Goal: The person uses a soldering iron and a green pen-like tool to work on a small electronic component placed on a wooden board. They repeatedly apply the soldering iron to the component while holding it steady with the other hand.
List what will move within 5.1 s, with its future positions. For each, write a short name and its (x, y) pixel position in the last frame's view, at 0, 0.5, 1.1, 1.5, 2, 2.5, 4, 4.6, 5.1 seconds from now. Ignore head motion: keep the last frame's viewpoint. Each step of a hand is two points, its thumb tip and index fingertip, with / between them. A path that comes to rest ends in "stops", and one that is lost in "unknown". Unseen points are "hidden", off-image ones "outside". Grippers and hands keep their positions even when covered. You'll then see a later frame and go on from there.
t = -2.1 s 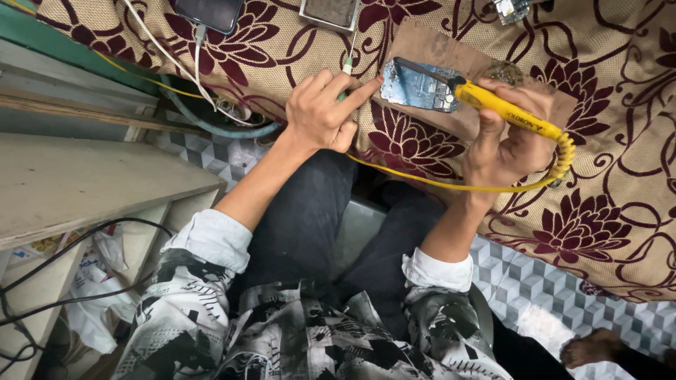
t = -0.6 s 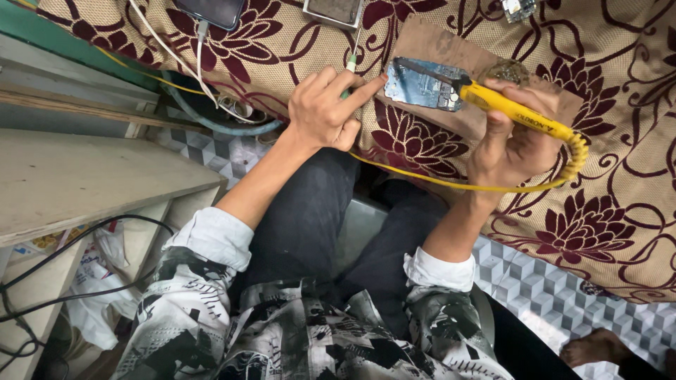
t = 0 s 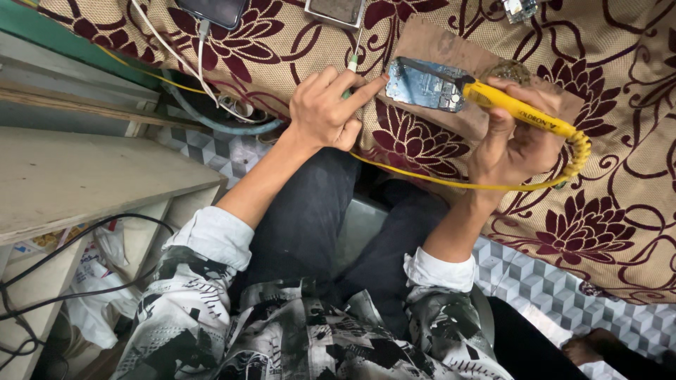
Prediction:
yellow soldering iron: (494, 98) (494, 98) (492, 99) (492, 97) (494, 97) (497, 102) (505, 108) stops
left hand: (354, 118)/(383, 75) (354, 118)/(382, 76) (354, 118)/(383, 75) (354, 118)/(382, 75) (355, 119)/(382, 77) (359, 124)/(384, 82) (368, 123)/(398, 82) stops
right hand: (497, 106)/(510, 88) (496, 106)/(510, 89) (497, 108)/(509, 89) (499, 107)/(511, 90) (503, 105)/(515, 91) (503, 107)/(515, 95) (512, 111)/(525, 102) stops

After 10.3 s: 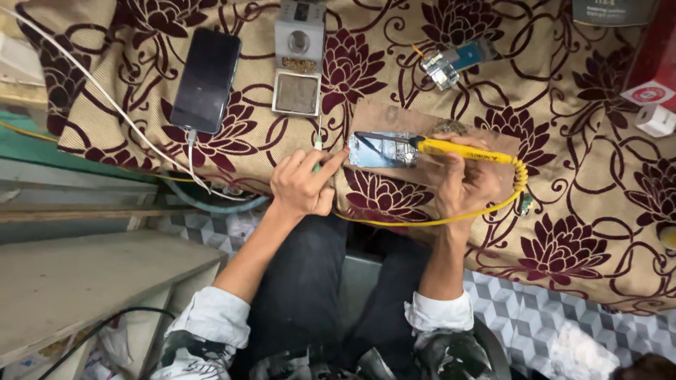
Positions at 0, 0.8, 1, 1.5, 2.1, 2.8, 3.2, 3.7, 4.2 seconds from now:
yellow soldering iron: (441, 148) (441, 147) (440, 147) (438, 147) (462, 142) (441, 144) stops
right hand: (450, 149)/(450, 139) (450, 149)/(451, 138) (450, 148)/(451, 138) (447, 149)/(448, 139) (481, 143)/(475, 132) (456, 146)/(454, 135) stops

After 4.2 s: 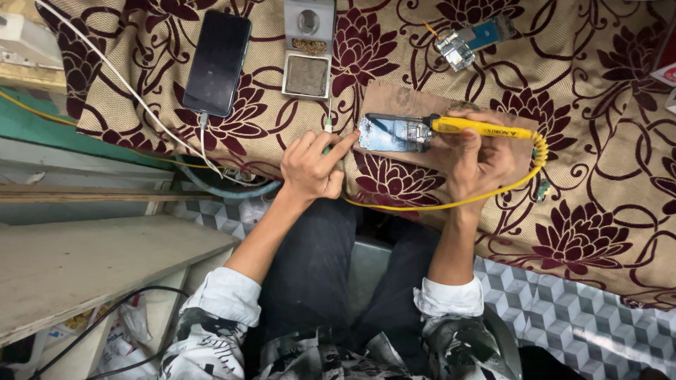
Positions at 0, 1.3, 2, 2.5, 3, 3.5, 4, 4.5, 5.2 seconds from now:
yellow soldering iron: (454, 126) (463, 126) (547, 154) (531, 144) (465, 144) (445, 142) stops
right hand: (467, 129)/(465, 115) (478, 130)/(478, 114) (564, 154)/(567, 146) (555, 142)/(557, 136) (481, 149)/(485, 136) (449, 142)/(456, 130) (446, 143)/(451, 131) (447, 140)/(453, 131) (450, 139)/(454, 130)

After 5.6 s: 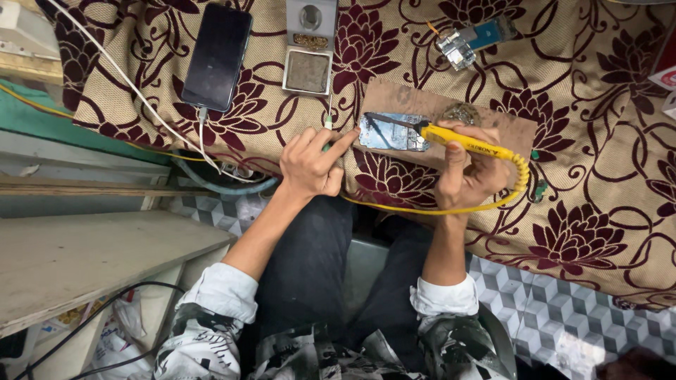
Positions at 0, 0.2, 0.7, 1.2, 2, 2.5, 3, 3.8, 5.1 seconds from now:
yellow soldering iron: (447, 137) (448, 136) (449, 138) (448, 138) (449, 135) (452, 137) (481, 146) (515, 168) (526, 172)
wide blue circuit board: (394, 132) (394, 132) (394, 132) (394, 132) (394, 132) (394, 132) (394, 132) (394, 132) (373, 135)
left hand: (336, 165)/(356, 127) (335, 164)/(356, 127) (335, 165)/(356, 127) (336, 165)/(356, 127) (337, 165)/(357, 127) (337, 165)/(357, 127) (336, 165)/(356, 128) (337, 165)/(354, 128) (338, 133)/(339, 129)
right hand: (453, 136)/(457, 126) (454, 136)/(459, 127) (455, 137)/(460, 127) (455, 136)/(459, 127) (456, 137)/(459, 127) (458, 139)/(463, 126) (494, 149)/(498, 137) (526, 171)/(536, 161) (545, 184)/(554, 169)

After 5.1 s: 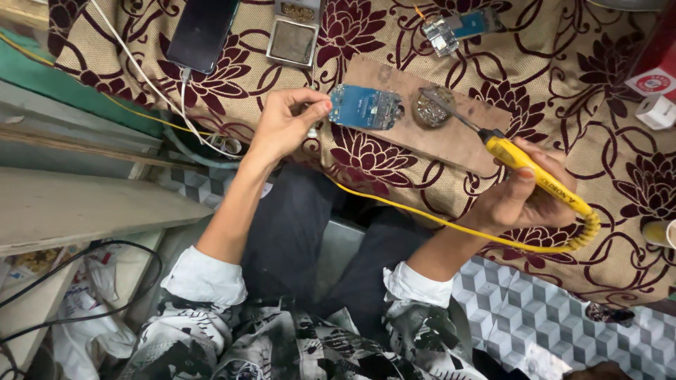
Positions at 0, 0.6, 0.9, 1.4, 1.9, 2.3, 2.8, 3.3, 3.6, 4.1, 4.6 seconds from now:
yellow soldering iron: (512, 155) (507, 157) (526, 151) (533, 154) (543, 161) (543, 160) (546, 161) (555, 164) (558, 166) (523, 149) (504, 139)
wide blue circuit board: (365, 108) (367, 98) (382, 38) (369, 5) stops
small silver-shielded circuit board: (439, 37) (439, 37) (439, 37) (439, 37) (439, 37) (453, 30) (444, 34) (424, 35) (413, 36) (397, 36) (397, 36)
narrow blue and white circuit board: (473, 23) (473, 23) (473, 23) (473, 23) (473, 23) (473, 23) (473, 23) (473, 23) (483, 20) (384, 70) (363, 105)
left hand: (329, 106)/(331, 102) (330, 90)/(333, 92) (337, 26)/(342, 28) (362, 2)/outside (429, 23)/outside (414, 23)/(444, 9) (416, 40)/(415, 17) (425, 35)/(428, 11) (464, 39)/(458, 27) (364, 94)/(361, 36) (339, 128)/(317, 71)
right hand: (530, 167)/(539, 155) (520, 167)/(535, 151) (538, 165)/(553, 149) (544, 163)/(557, 149) (549, 168)/(563, 155) (551, 168)/(566, 154) (552, 169)/(568, 154) (563, 174)/(579, 158) (564, 177)/(579, 162) (529, 150)/(540, 143) (510, 138)/(522, 131)

